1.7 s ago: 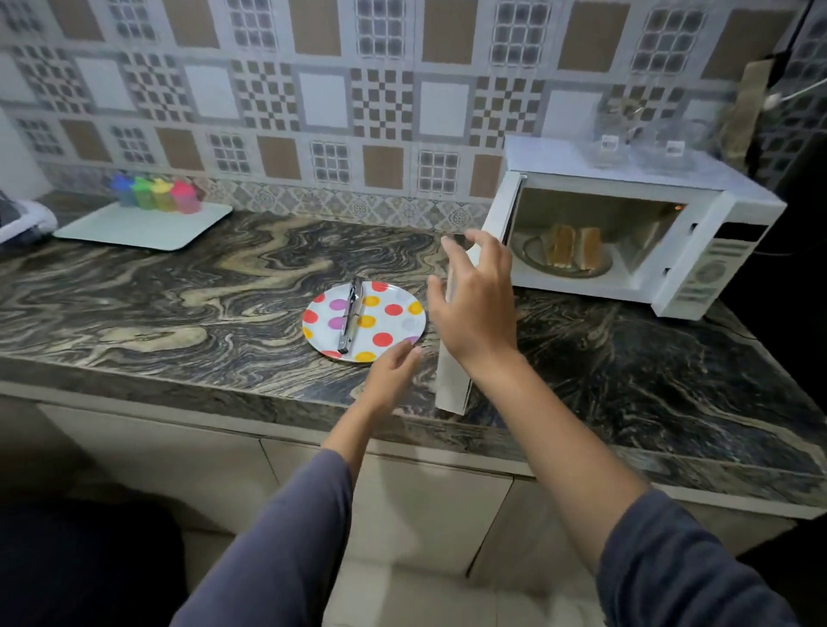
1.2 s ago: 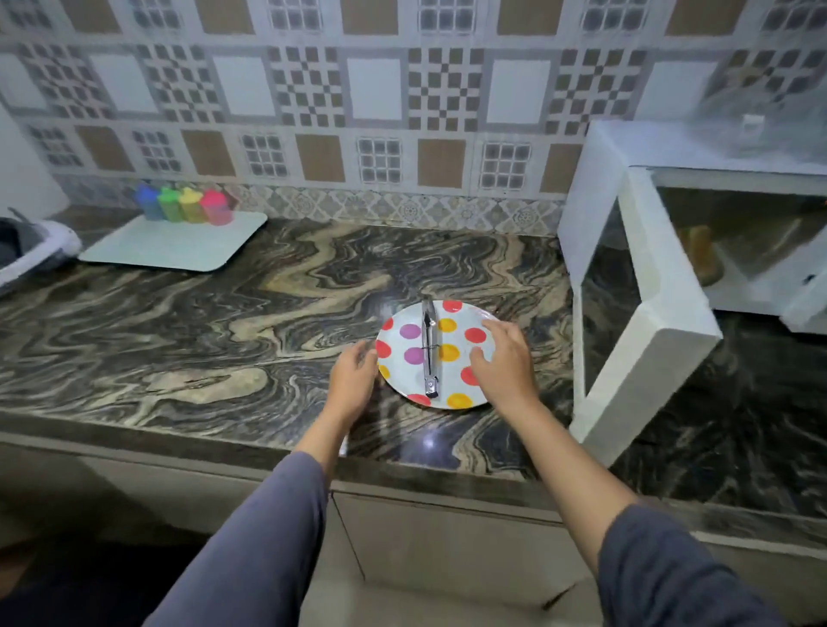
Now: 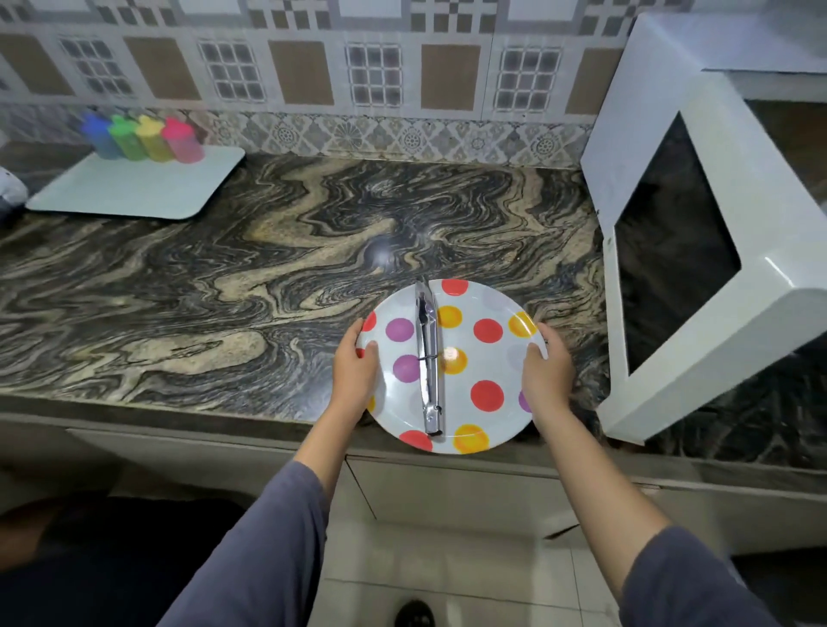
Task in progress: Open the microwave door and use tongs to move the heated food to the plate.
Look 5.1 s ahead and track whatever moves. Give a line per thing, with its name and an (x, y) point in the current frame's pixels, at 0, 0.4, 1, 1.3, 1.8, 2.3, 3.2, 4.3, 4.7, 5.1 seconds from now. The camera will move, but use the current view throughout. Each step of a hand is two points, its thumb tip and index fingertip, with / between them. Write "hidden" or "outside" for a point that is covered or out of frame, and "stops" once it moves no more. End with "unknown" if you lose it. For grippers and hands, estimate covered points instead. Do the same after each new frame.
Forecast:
polka-dot plate: (451, 366) (457, 477) outside outside outside (789, 343) (788, 333) stops
metal tongs: (430, 357) (425, 462) outside outside outside (753, 335) (749, 325) (788, 284) (796, 261) outside
left hand: (372, 344)/(365, 322) (351, 463)/(340, 419) outside/(596, 601) (761, 606)/(740, 542) (769, 369)/(769, 338) (701, 314)/(685, 298) (691, 316)/(678, 285) (739, 212)/(744, 223) (744, 213)/(752, 234) (687, 295)/(665, 283)
right hand: (539, 347)/(534, 325) (559, 444)/(558, 409) outside outside outside outside (769, 293)/(776, 295) (814, 332)/(801, 318) (817, 295)/(808, 302) outside

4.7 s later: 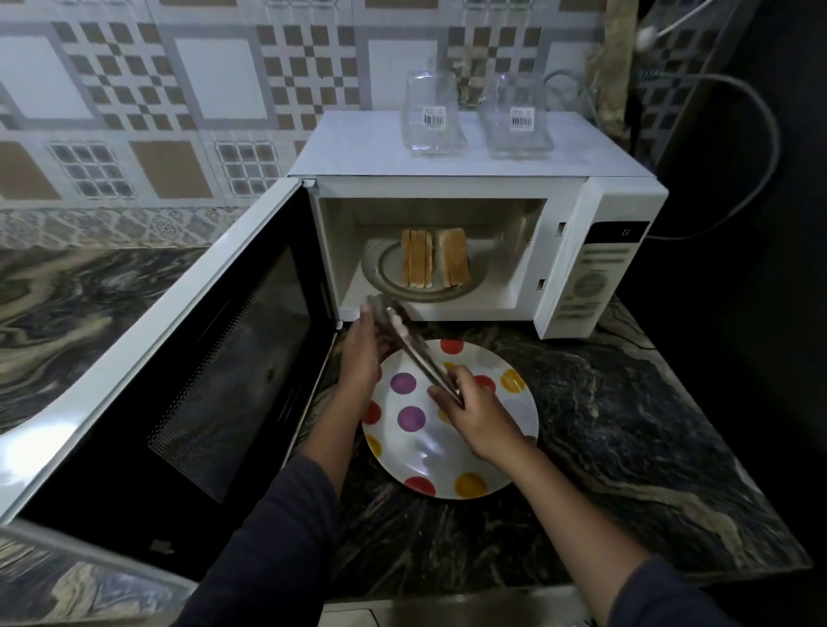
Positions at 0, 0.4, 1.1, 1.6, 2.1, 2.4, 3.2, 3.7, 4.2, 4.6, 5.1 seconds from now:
metal tongs: (416, 349) (477, 298) (470, 289) (472, 281) (468, 286) (491, 328) (522, 452) (536, 438) (437, 288) (425, 275) (424, 276)
toasted sandwich half: (454, 256) (454, 256) (454, 256) (457, 255) (461, 258) (477, 285) (503, 386) (511, 383) stops
left hand: (369, 304)/(394, 321) (364, 383)/(360, 368) (365, 384)/(357, 369) (363, 387)/(356, 369) (363, 388)/(355, 371) (364, 394)/(353, 376) (372, 421)/(358, 400) (374, 424)/(359, 403) (381, 423)/(364, 395) (377, 420)/(364, 398) (373, 422)/(361, 401)
right hand: (430, 384)/(440, 388) (475, 318)/(499, 319) (475, 311)/(494, 303) (471, 300)/(488, 295) (477, 305)/(490, 306) (495, 351)/(507, 357) (522, 490)/(548, 477) (525, 474)/(575, 450) (431, 306)/(459, 310) (426, 293)/(439, 299) (428, 297)/(440, 302)

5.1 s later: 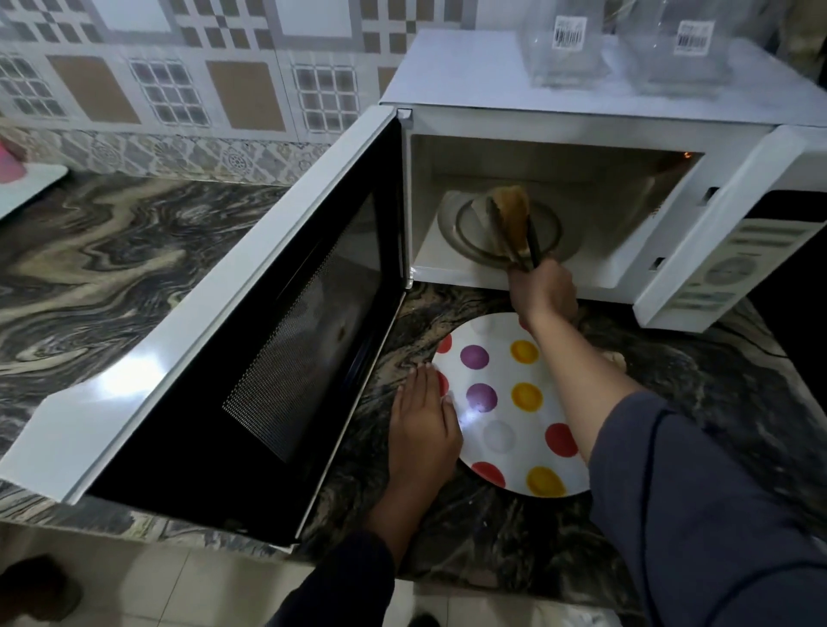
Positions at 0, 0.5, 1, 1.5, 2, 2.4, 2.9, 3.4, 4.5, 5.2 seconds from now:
metal tongs: (519, 240) (529, 275) (558, 424) (563, 442) (587, 544) (561, 523) (522, 501) (548, 514) (490, 382) (504, 401)
toasted sandwich half: (510, 217) (521, 244) (542, 375) (557, 390) stops
left hand: (443, 397)/(430, 372) (442, 396)/(428, 362) (447, 417)/(426, 381) (450, 429)/(428, 391) (467, 450)/(475, 438) (559, 533)/(578, 516) (493, 483)/(503, 476) (546, 486)/(555, 478) (438, 384)/(429, 361) (435, 382)/(431, 363)
right hand: (520, 266)/(531, 273) (526, 305)/(538, 308) (551, 465)/(569, 450) (554, 486)/(583, 482) (570, 616)/(608, 596) outside/(577, 610) (601, 623)/(595, 577) (551, 565)/(544, 513) (490, 396)/(494, 409) (659, 375)/(655, 363)

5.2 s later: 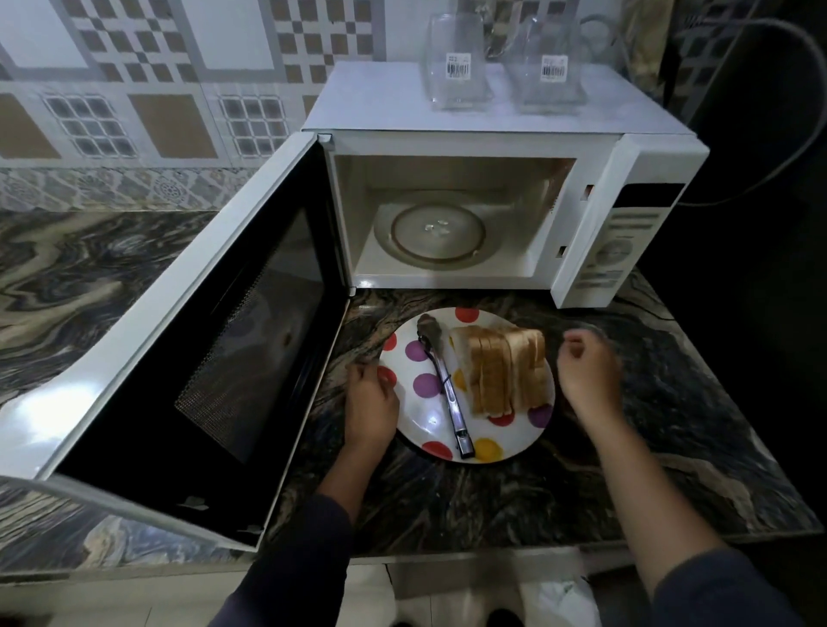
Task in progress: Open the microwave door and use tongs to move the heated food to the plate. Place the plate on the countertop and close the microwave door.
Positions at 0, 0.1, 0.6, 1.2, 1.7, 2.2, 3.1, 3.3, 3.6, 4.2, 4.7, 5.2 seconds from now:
polka-dot plate: (467, 384) (467, 385) (462, 390) (482, 437) outside outside (42, 517) (89, 440) (144, 403) (170, 402) (149, 389) (149, 389)
metal tongs: (446, 385) (446, 385) (440, 391) (455, 441) outside outside outside outside (48, 411) (68, 400) outside outside
toasted sandwich half: (527, 368) (527, 368) (528, 377) (557, 424) outside outside (74, 486) (118, 415) (175, 378) (196, 388) (169, 381) (169, 381)
toasted sandwich half: (486, 371) (486, 371) (484, 377) (505, 423) (521, 625) outside (21, 506) (74, 428) (135, 386) (156, 388) (149, 361) (149, 361)
left hand: (382, 377)/(378, 362) (385, 376)/(378, 357) (379, 372)/(378, 365) (383, 418)/(376, 384) outside/(331, 571) outside outside outside (15, 396)/(37, 377) (55, 381)/(76, 357) (48, 263)/(71, 241) (190, 273)/(254, 277)
right hand: (566, 344)/(564, 335) (554, 377)/(550, 379) (545, 380)/(545, 375) (576, 430)/(578, 395) (620, 611)/(612, 560) outside (140, 475)/(140, 434) (165, 408)/(167, 382) (200, 374)/(205, 357) (205, 389)/(218, 374) outside (96, 413)/(126, 387)

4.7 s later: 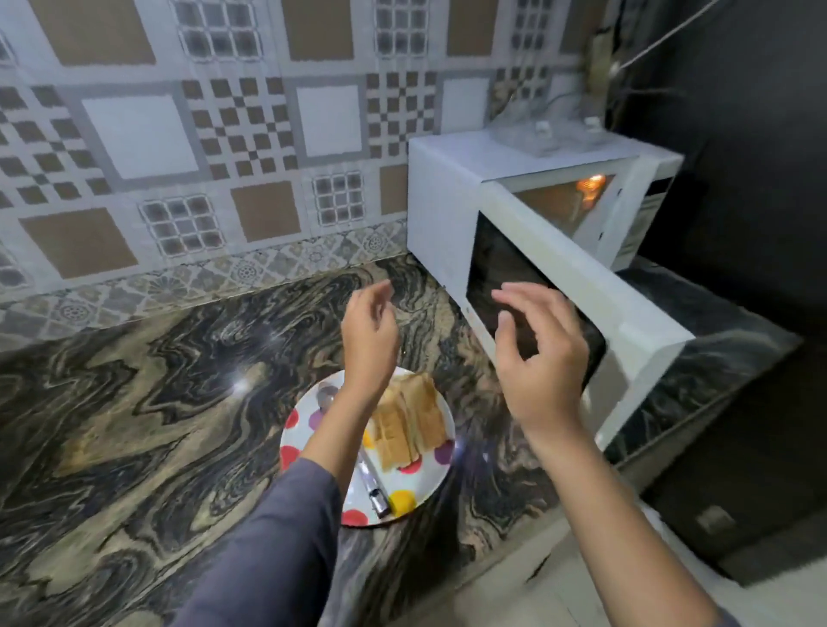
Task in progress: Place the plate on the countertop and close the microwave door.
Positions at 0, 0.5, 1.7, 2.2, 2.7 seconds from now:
white microwave door: (543, 297) (559, 306) (571, 232) (574, 228) (582, 225)
left hand: (385, 305)/(390, 284) (629, 246)/(640, 246) (625, 183)/(619, 161) (661, 228)/(647, 231) (647, 224)/(649, 242)
right hand: (512, 308)/(500, 289) (682, 316)/(679, 301) (681, 167)/(667, 155) (681, 168)/(670, 141) (676, 165)/(665, 151)

